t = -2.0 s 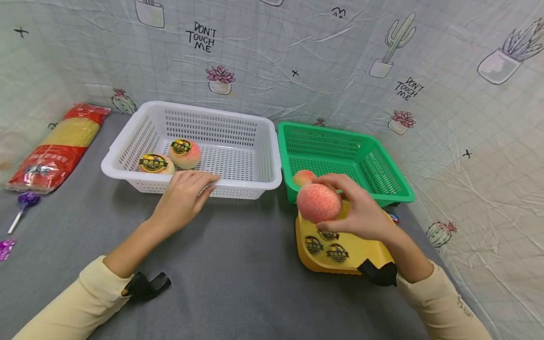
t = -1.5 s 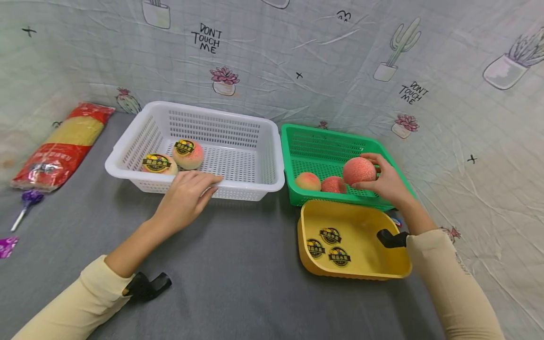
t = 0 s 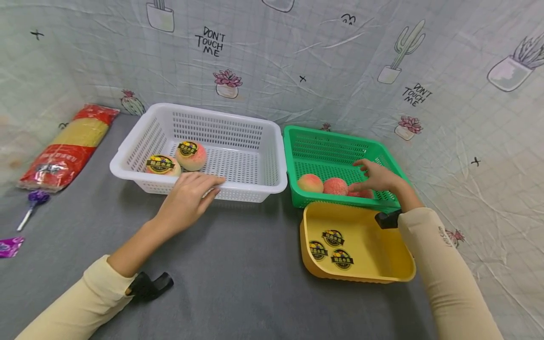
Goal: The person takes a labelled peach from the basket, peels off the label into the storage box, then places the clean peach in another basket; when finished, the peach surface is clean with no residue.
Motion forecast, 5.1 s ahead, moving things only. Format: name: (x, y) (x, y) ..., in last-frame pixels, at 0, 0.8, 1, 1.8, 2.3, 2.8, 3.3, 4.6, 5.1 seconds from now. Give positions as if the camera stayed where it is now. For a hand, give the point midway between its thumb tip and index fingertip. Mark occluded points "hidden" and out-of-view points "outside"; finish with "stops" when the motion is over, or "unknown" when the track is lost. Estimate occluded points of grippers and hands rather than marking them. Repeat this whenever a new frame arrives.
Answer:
pink peach: (163, 168) (163, 168) (163, 168) (162, 168) (160, 167) (182, 155) (250, 188) (265, 262) (264, 262)
black and gold label sticker: (160, 163) (160, 163) (160, 163) (159, 163) (157, 164) (182, 146) (255, 181) (268, 259) (268, 259)
left hand: (220, 186) (126, 151) (125, 152) (125, 151) (125, 151) (126, 151) (126, 151) (201, 170) (256, 253)
right hand: (350, 175) (240, 157) (210, 163) (162, 164) (156, 164) (179, 151) (247, 184) (259, 261) (277, 264)

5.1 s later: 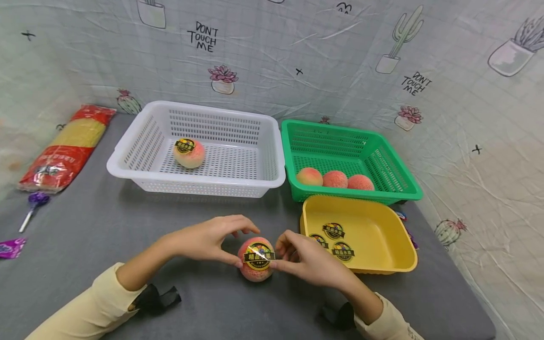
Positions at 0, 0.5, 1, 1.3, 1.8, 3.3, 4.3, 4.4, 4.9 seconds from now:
pink peach: (256, 259) (256, 259) (257, 259) (257, 259) (256, 259) (256, 260) (307, 184) (323, 166) (355, 158)
black and gold label sticker: (258, 256) (259, 256) (263, 252) (319, 220) (364, 233) stops
left hand: (249, 250) (256, 255) (255, 254) (254, 254) (255, 255) (212, 180) stops
right hand: (270, 260) (273, 256) (279, 250) (328, 224) (368, 238) (253, 262) (304, 183) (319, 165) (353, 152)

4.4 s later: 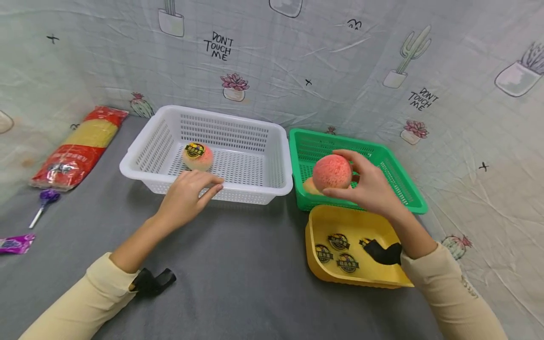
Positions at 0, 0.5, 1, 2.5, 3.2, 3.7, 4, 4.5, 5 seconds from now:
pink peach: (332, 175) (362, 168) (355, 176) stops
pink and yellow peach: (198, 158) (198, 158) (198, 158) (198, 158) (197, 157) (195, 157) (193, 163) (201, 162) (239, 174)
black and gold label sticker: (195, 150) (195, 150) (195, 150) (195, 150) (194, 150) (192, 151) (191, 160) (199, 157) (244, 169)
left hand: (220, 186) (220, 187) (221, 188) (143, 146) (129, 153) stops
right hand: (328, 174) (360, 162) (355, 172) (298, 140) (197, 156) (189, 154) (186, 161) (193, 160) (232, 174)

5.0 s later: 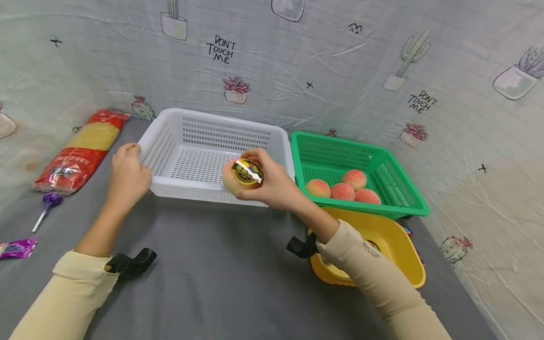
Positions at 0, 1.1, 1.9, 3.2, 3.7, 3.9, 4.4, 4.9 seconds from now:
pink and yellow peach: (242, 177) (271, 265) stops
black and gold label sticker: (247, 172) (275, 265) (276, 265) (378, 262) (374, 266) stops
left hand: (134, 155) (217, 183) (268, 263) (268, 263) (268, 263) (268, 263) (260, 236) (226, 188)
right hand: (236, 176) (266, 266) (286, 271) (386, 261) (387, 267) (379, 256) (319, 231) (268, 265)

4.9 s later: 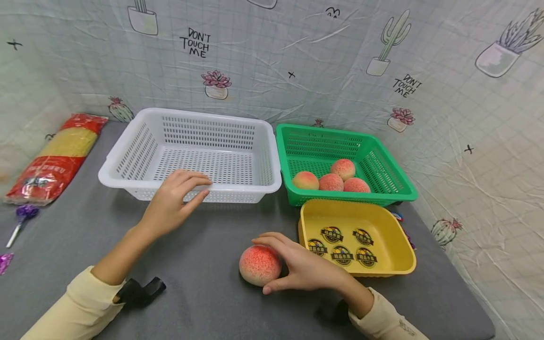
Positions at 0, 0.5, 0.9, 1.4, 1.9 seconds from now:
pink and yellow peach: (260, 264) (266, 265) (313, 188) (321, 157) hidden
right hand: (255, 266) (261, 267) (308, 190) (318, 154) unknown

